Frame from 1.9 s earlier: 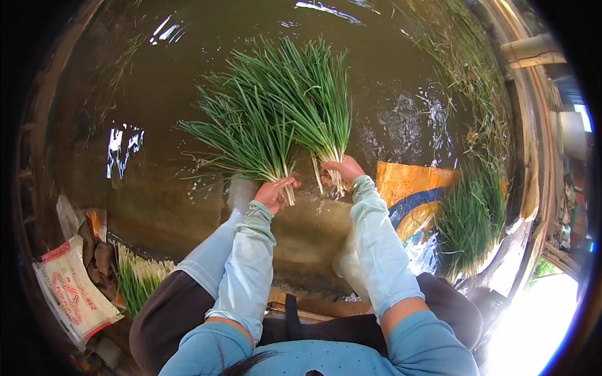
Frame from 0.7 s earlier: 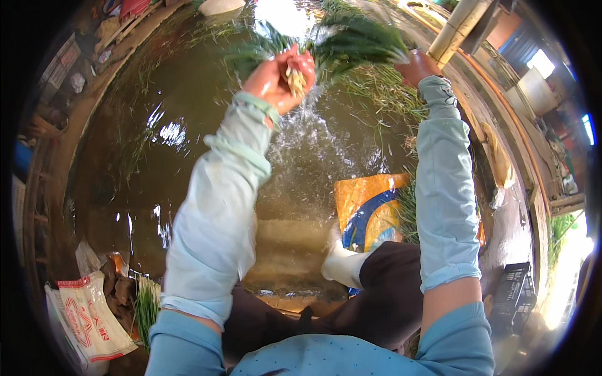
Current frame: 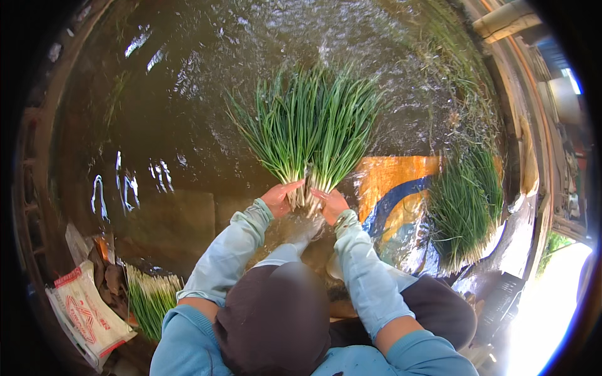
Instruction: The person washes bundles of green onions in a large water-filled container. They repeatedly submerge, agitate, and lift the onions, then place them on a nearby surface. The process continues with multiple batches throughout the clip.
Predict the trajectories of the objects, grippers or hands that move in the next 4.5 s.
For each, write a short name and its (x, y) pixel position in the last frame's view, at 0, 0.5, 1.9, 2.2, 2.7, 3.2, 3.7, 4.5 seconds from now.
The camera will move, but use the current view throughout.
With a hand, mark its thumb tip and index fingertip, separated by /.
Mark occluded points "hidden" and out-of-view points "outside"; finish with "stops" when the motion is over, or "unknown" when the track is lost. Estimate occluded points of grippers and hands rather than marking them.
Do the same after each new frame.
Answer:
large bunch of green onions: (280, 134) (276, 126) (260, 128) (261, 129) (242, 118) (230, 150) (155, 148) (378, 145)
large bunch of green onions: (339, 132) (319, 122) (324, 121) (323, 120) (328, 114) (323, 137) (393, 101) (409, 169)
left hand: (298, 178)/(308, 182) (292, 169)/(304, 170) (288, 176)/(294, 176) (291, 180)/(295, 179) (260, 172)/(263, 175) (224, 196)/(226, 200) (107, 135)/(104, 142) (365, 191)/(364, 196)
right hand: (315, 187)/(310, 186) (297, 170)/(320, 172) (309, 175)/(306, 174) (304, 169)/(302, 174) (320, 165)/(317, 168) (336, 171)/(340, 178) (442, 92)/(454, 100) (382, 196)/(384, 200)

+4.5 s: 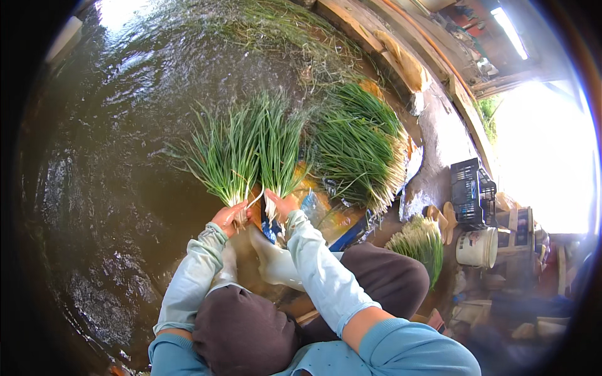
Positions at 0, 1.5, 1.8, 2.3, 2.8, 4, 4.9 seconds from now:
large bunch of green onions: (227, 158) (225, 175) stops
small handful of green onions: hidden hidden hidden hidden hidden (159, 217) (179, 221)
left hand: (244, 201)/(248, 205) (214, 203)/(214, 198) (201, 204)/(198, 204) (209, 215)/(202, 203) (217, 229)/(214, 227) (162, 245)/(169, 245) (200, 237)/(210, 237)
right hand: (269, 192)/(277, 192) (232, 207)/(238, 204) (230, 212)/(234, 209) (237, 211)/(242, 205) (227, 217)/(234, 216) (211, 209)/(207, 199) (199, 220)/(203, 223)

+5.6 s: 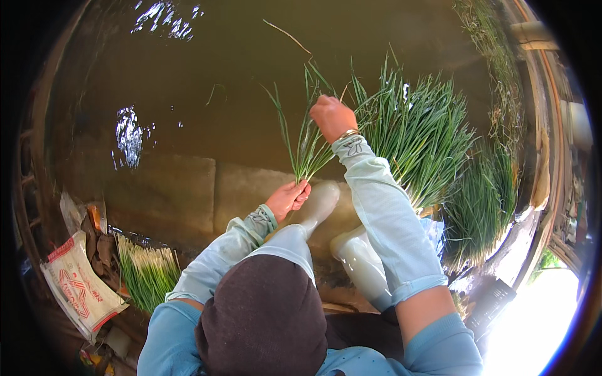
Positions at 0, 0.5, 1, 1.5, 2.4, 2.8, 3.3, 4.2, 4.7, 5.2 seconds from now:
small handful of green onions: (304, 149) (293, 162) (290, 164) (276, 163) (254, 182) (256, 181) (257, 181) (225, 161) (257, 165) (258, 160)
left hand: (305, 181)/(307, 195) (291, 194)/(295, 208) (287, 196)/(289, 210) (267, 200)/(271, 213) (248, 219)/(252, 231) (250, 218)/(254, 229) (248, 217)/(251, 228) (245, 192)/(253, 192) (279, 201)/(288, 203) (275, 200)/(279, 209)
right hand: (317, 112)/(317, 112) (318, 133)/(315, 137) (317, 126)/(318, 128) (388, 116)/(382, 116) (314, 128)/(317, 128) (302, 164)/(301, 166) (298, 164)/(298, 165) (353, 189)/(363, 186) (305, 187)/(305, 192) (306, 175)/(307, 178)

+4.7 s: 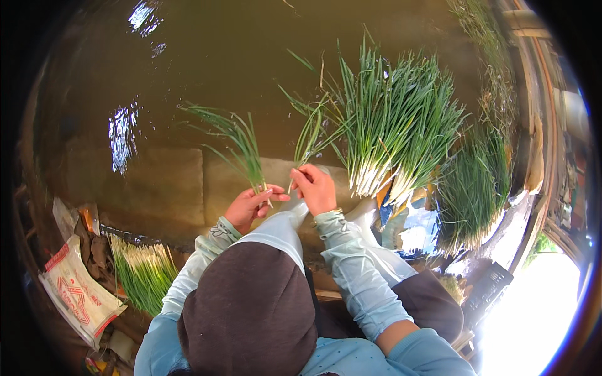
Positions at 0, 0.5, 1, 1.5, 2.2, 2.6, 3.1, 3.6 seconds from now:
small handful of green onions: (245, 153) (246, 147) (235, 134) (245, 155) (240, 167) (239, 170) (236, 171) (232, 167)
left hand: (269, 189)/(279, 191) (266, 188)/(270, 197) (257, 173)/(263, 174) (267, 194)/(268, 199) (263, 208)/(267, 210) (261, 210)/(268, 210) (260, 209)/(265, 212) (258, 204)/(262, 207)
right hand: (295, 173)/(296, 178) (296, 160)/(297, 164) (308, 156)/(305, 156) (286, 158)/(286, 162) (270, 131)/(273, 137) (263, 142)/(262, 142) (272, 130)/(273, 129) (263, 163)/(266, 163)

